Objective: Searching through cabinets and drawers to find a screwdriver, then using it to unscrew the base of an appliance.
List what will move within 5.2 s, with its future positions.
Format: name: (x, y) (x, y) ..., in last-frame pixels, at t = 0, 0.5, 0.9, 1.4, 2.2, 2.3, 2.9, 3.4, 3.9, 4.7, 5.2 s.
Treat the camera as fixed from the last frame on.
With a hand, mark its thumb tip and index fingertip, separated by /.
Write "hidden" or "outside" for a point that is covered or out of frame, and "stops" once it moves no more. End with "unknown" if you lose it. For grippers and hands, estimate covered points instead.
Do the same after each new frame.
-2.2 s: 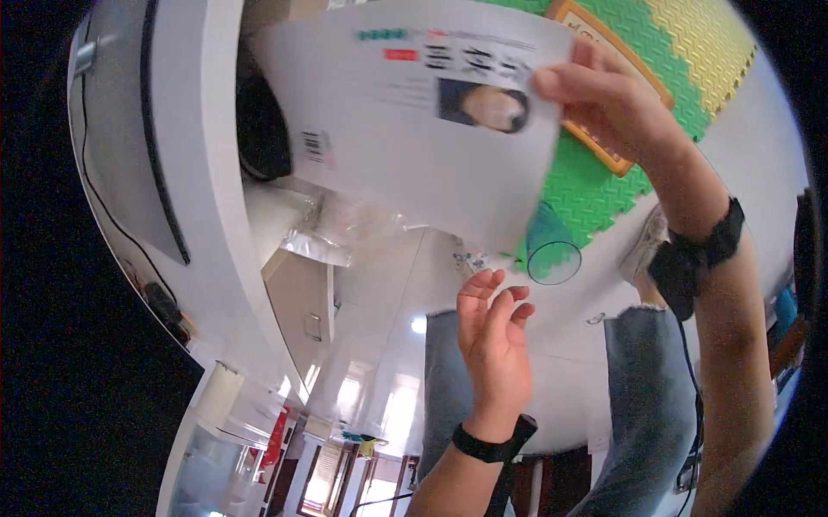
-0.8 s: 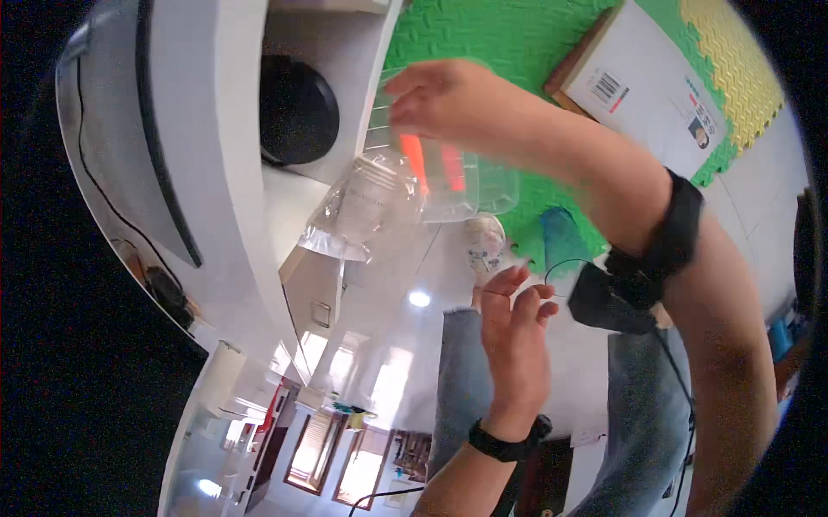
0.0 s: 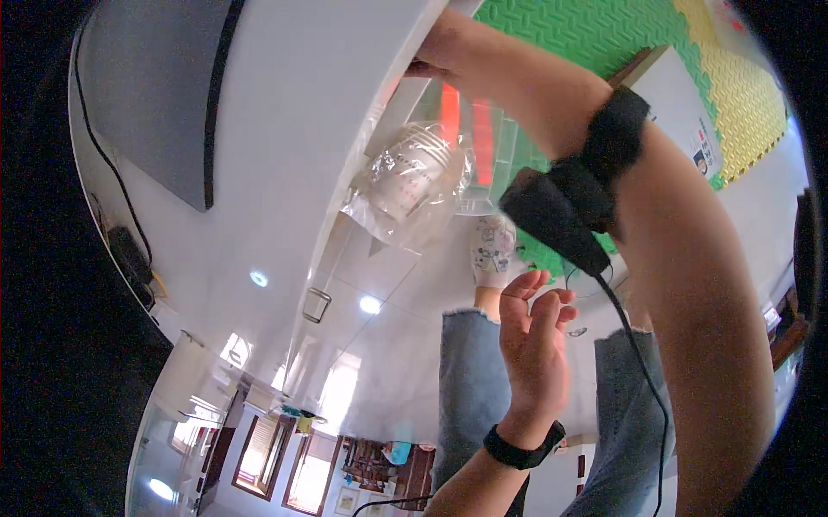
black round kettle base with cord: (465, 89) (577, 114) (722, 219) (744, 412) hidden hidden hidden hidden hidden hidden hidden
left hand: (550, 294)/(535, 274) (559, 297)/(544, 272) (567, 293)/(552, 271) (668, 378)/(669, 363) unknown
right hand: (367, 31)/(359, 30) (627, 120)/(601, 107) (727, 243)/(707, 207) (736, 409)/(727, 376) (719, 488)/(725, 471) (717, 493)/(723, 477) unknown

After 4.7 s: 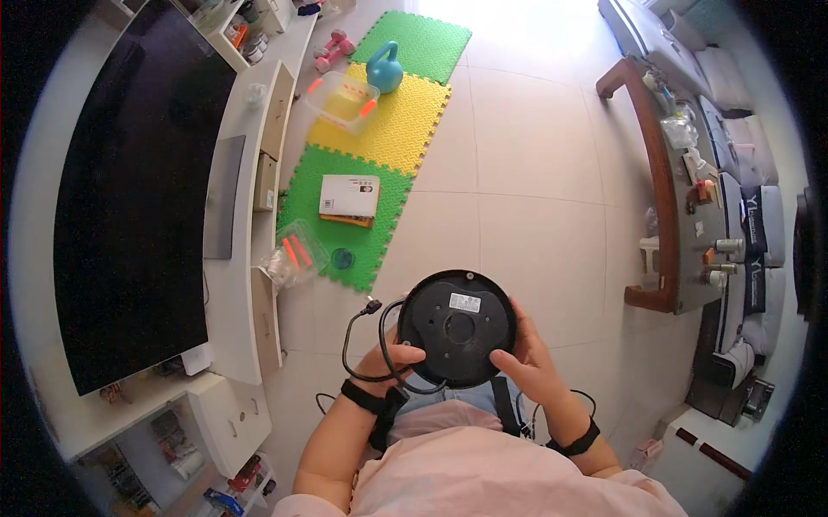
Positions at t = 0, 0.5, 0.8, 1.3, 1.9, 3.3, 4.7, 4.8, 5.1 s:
black round kettle base with cord: (458, 328) (441, 341) (449, 336) (559, 358) (629, 405) outside outside outside outside
left hand: (421, 355)/(441, 312) (401, 369)/(423, 318) (405, 355)/(427, 319) (514, 374)/(520, 334) (615, 413)/(616, 386) (650, 482)/(644, 480) outside outside outside
right hand: (492, 353)/(511, 300) (469, 361)/(493, 310) (477, 358)/(501, 312) (582, 380)/(600, 343) (636, 418)/(645, 403) outside outside outside outside

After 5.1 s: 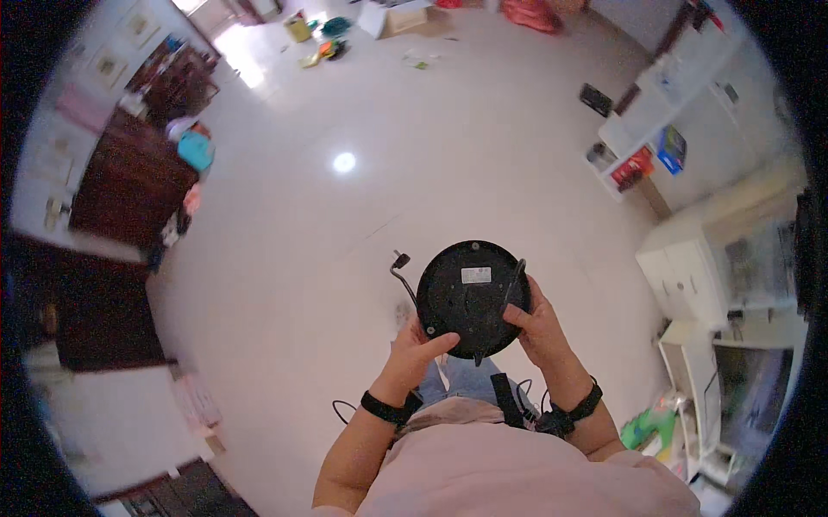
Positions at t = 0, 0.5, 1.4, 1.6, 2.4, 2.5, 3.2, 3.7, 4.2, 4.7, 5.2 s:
black round kettle base with cord: (474, 300) (584, 280) (575, 393) (566, 428) (624, 407) (640, 396) (695, 368) (720, 361) (720, 345) (693, 334) (667, 324)
left hand: (457, 336)/(452, 309) (558, 294)/(562, 279) (557, 386)/(564, 375) (553, 419)/(560, 409) (625, 393)/(623, 388) (643, 384)/(639, 380) (703, 367)/(694, 367) (724, 360)/(719, 360) (723, 339)/(718, 342) (700, 330)/(695, 330) (681, 308)/(679, 315)
right hand: (505, 309)/(508, 274) (600, 314)/(620, 295) (530, 445)/(530, 426) (537, 488)/(540, 479) (598, 438)/(607, 422) (619, 426)/(624, 413) (681, 391)/(681, 382) (713, 381)/(712, 373) (702, 386)/(697, 383) (672, 367)/(670, 368) (660, 363)/(661, 361)

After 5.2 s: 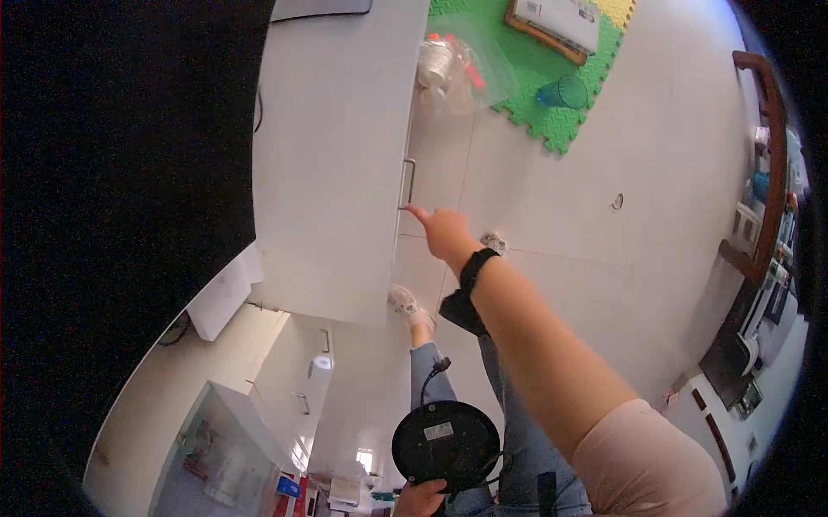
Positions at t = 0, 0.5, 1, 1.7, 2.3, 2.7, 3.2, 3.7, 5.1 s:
black round kettle base with cord: (446, 446) (443, 444) (453, 440) (446, 444) (443, 447) (443, 445) (437, 442) (441, 441) (444, 426)
white drawer with metal handle: (406, 184) (405, 181) (435, 185) (452, 190) (451, 195) (455, 197) (466, 198) (468, 197) (447, 196)
left hand: (417, 472)/(431, 473) (424, 477)/(430, 475) (443, 475)/(442, 457) (438, 479)/(434, 462) (437, 490)/(438, 476) (432, 485)/(432, 474) (428, 477)/(424, 456) (435, 472)/(427, 454) (436, 452)/(437, 445)
right hand: (443, 232)/(428, 212) (416, 212)/(412, 209) (448, 214)/(444, 208) (487, 232)/(483, 219) (466, 245)/(462, 236) (481, 246)/(474, 236) (503, 246)/(495, 235) (498, 240)/(496, 221) (461, 262)/(471, 230)

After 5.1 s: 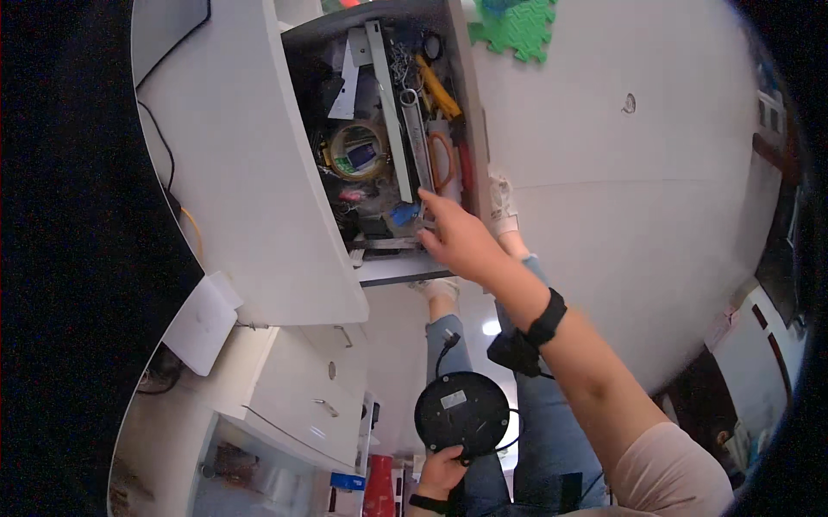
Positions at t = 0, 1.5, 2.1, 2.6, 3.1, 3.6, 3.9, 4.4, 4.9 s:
black round kettle base with cord: (462, 415) (447, 388) (447, 388) (450, 391) (455, 387) stops
silver adjustable wrench: (418, 153) (416, 178) (409, 180) (411, 176) (420, 167) (409, 152) (400, 158) stops
orange-handled scissors: (440, 165) (440, 165) (440, 165) (429, 169) (434, 167) (418, 172) (412, 179) (414, 185) (415, 188)
small white plastic bottle: (444, 172) (444, 172) (444, 172) (444, 172) (444, 172) (430, 154) (421, 158) (421, 163) (422, 165)
left hand: (455, 446)/(458, 436) (445, 424)/(444, 425) (445, 425)/(443, 425) (447, 429)/(445, 428) (453, 428)/(452, 420) (452, 425)/(450, 416) (453, 426)/(450, 414) (456, 426)/(452, 414) (452, 418)/(450, 412)
right hand: (423, 231)/(427, 188) (428, 289)/(439, 239) (427, 271)/(442, 224) (424, 280)/(426, 238) (422, 226)/(456, 180) (418, 206)/(449, 160) (414, 213)/(443, 160) (414, 220)/(439, 161) (414, 223)/(441, 165)

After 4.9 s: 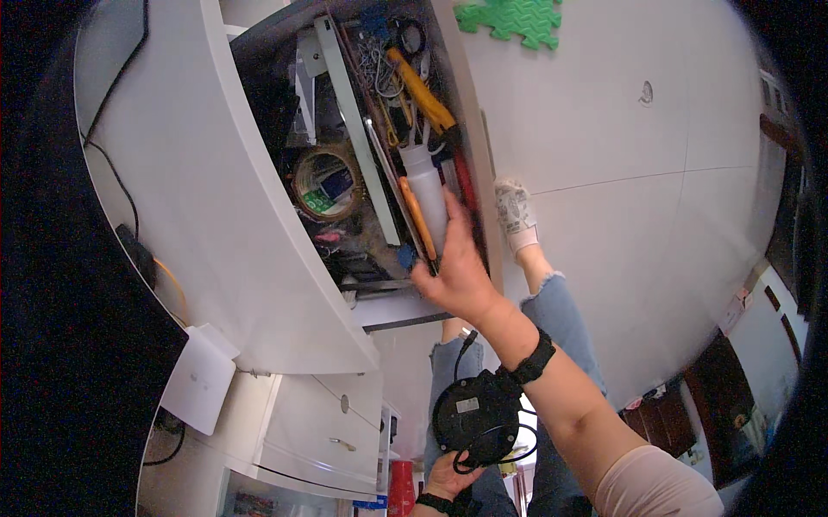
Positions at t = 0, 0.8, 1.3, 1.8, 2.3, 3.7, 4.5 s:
silver adjustable wrench: (393, 194) (334, 249) (309, 225) stops
orange-handled scissors: (418, 222) (365, 273) (335, 262) (329, 256) (329, 258) (333, 239) (347, 227)
small white plastic bottle: (426, 194) (377, 247) (351, 218) (361, 210) (359, 195) (435, 203) hidden
long thin metal rods: (358, 93) (276, 149) (300, 137) stops
right hand: (420, 262)/(449, 191) (387, 313)/(410, 234) (357, 288)/(382, 216) (361, 291)/(333, 254) (349, 256)/(343, 243) (352, 240)/(340, 225) (351, 148)/(397, 72)

